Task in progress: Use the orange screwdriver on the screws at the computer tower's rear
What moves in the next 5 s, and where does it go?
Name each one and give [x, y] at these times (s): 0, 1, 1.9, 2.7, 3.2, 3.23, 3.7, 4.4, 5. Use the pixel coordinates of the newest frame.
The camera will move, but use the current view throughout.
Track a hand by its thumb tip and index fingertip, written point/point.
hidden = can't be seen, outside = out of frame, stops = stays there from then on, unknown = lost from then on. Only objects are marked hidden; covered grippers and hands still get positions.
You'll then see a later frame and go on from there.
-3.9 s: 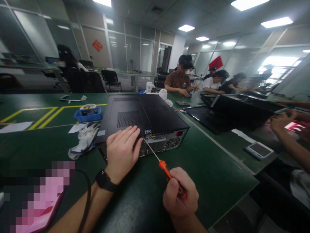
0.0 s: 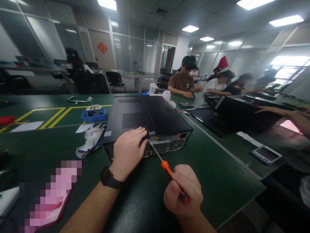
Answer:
orange and black screwdriver: [165, 165] [166, 165] [166, 166] [173, 163] [183, 145] [184, 145] [189, 143] [197, 141] [206, 131]
left hand: [145, 139]/[148, 133] [145, 139]/[147, 133] [145, 139]/[147, 133] [146, 139]/[148, 133] [147, 139]/[148, 133] [147, 139]/[148, 133] [146, 139]/[147, 132] [148, 138]/[147, 131] [145, 136]/[129, 127]
right hand: [174, 181]/[172, 175] [173, 181]/[175, 175] [174, 183]/[176, 174] [179, 178]/[186, 174] [180, 153]/[190, 153] [180, 152]/[190, 151] unknown

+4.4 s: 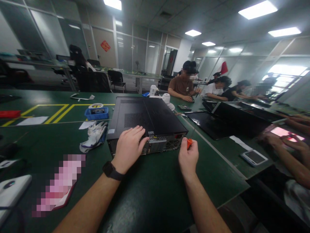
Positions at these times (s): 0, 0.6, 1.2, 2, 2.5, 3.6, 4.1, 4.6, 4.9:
orange and black screwdriver: [190, 142] [199, 133] [199, 132] [194, 137] [200, 136] [205, 141] [204, 137] hidden hidden
black computer tower: [147, 122] [147, 122] [147, 122] [142, 124] [146, 125] [147, 129] [147, 128] [146, 129] [151, 131]
left hand: [147, 137]/[147, 131] [145, 135]/[131, 126] [144, 136]/[126, 125] [136, 138]/[120, 127] [144, 141]/[128, 131] [143, 145]/[127, 134] [143, 145]/[128, 134] [143, 144]/[128, 134] [150, 147]/[133, 137]
right hand: [185, 137]/[185, 144] [187, 128]/[191, 136] [186, 128]/[191, 136] [183, 134]/[187, 142] [188, 134]/[192, 140] [192, 138]/[195, 146] [190, 135]/[193, 134] unknown

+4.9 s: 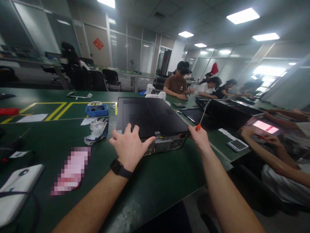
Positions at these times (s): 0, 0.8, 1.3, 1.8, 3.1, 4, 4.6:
orange and black screwdriver: hidden [196, 129] [197, 131] [197, 131] [196, 131] [201, 146] [173, 152]
left hand: [151, 135]/[136, 128] [146, 134]/[131, 123] [146, 134]/[132, 123] [141, 132]/[128, 123] [133, 126]/[120, 121] [137, 129]/[126, 125] [148, 139]/[149, 132]

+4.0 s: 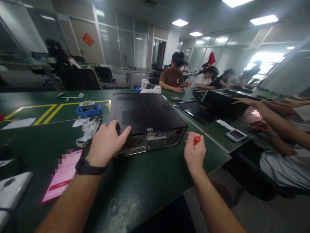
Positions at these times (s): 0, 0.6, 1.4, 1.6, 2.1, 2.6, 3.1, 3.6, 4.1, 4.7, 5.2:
orange and black screwdriver: [198, 139] [168, 148] [162, 161] [161, 161] [159, 161] [159, 160] [159, 161] [159, 160] [160, 160] stops
left hand: [128, 127]/[118, 123] [141, 136]/[142, 129] [143, 134]/[142, 130] [142, 134]/[142, 129] [142, 135]/[142, 127] stops
right hand: [192, 133]/[189, 137] [167, 158]/[170, 153] [165, 170]/[164, 164] [164, 170]/[163, 164] [161, 169]/[159, 162] [162, 166]/[159, 162] [160, 169]/[157, 164] [163, 167]/[159, 163] [163, 169]/[160, 165] [165, 170]/[162, 166] [167, 168]/[165, 164]

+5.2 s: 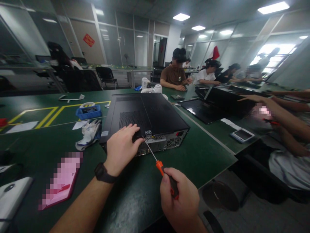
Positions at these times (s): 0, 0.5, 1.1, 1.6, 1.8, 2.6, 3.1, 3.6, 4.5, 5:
orange and black screwdriver: [159, 165] [160, 165] [159, 164] [160, 165] [161, 163] [162, 164] [175, 158] [201, 126] [195, 120] [182, 113]
black computer tower: [144, 122] [144, 121] [144, 120] [144, 121] [144, 121] [144, 121] [144, 121] [143, 120] [142, 119] [136, 114]
left hand: [140, 137]/[139, 128] [140, 137]/[139, 128] [140, 138]/[140, 128] [140, 138]/[140, 128] [141, 138]/[139, 128] [141, 139]/[139, 129] [143, 138]/[140, 129] [142, 138]/[140, 129] [140, 134]/[138, 126] [134, 126]/[132, 119]
right hand: [166, 176]/[164, 172] [166, 177]/[165, 173] [167, 177]/[165, 175] [165, 177]/[163, 175] [168, 174]/[166, 172] [168, 175]/[167, 174] [176, 171]/[182, 161] [194, 124]/[193, 128] [188, 119]/[188, 123] [177, 113]/[178, 115]

